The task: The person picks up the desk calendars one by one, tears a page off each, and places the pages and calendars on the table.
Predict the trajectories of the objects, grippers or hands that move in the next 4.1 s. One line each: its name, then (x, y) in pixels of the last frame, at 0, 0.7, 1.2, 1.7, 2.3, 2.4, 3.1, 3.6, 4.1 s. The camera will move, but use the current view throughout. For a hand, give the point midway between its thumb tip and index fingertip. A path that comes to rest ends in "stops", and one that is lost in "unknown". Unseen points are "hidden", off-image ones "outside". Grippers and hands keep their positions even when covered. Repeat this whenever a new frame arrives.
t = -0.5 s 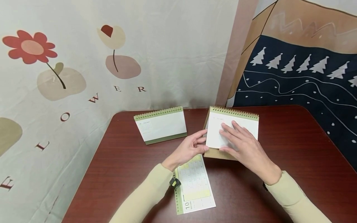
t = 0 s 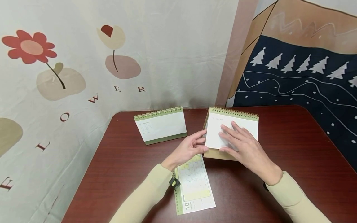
spiral desk calendar with tan base: (231, 134) (230, 134) (231, 134) (230, 134) (228, 135) (228, 135) (228, 135) (229, 138) (230, 141)
white and yellow October calendar page: (232, 130) (231, 130) (232, 129) (232, 127) (229, 122) (232, 121) (248, 117) (254, 119) (259, 121)
right hand: (216, 143) (216, 145) (222, 141) (227, 141) (230, 129) (237, 122) (253, 105) (258, 103) (263, 103)

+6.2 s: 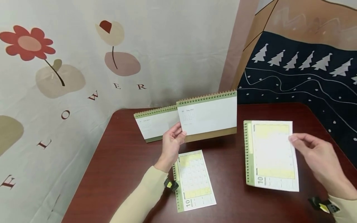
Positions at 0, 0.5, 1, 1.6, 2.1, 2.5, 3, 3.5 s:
spiral desk calendar with tan base: (208, 116) (205, 114) (207, 115) (209, 117) (211, 117) (216, 115) (228, 120) (227, 119)
white and yellow October calendar page: (271, 155) (245, 174) (236, 172) (234, 172) stops
left hand: (180, 127) (179, 125) (180, 126) (181, 127) (184, 126) (189, 126) (200, 125) (201, 126)
right hand: (286, 137) (250, 152) (240, 153) (238, 155) (242, 154) (263, 139) (270, 138) (269, 138)

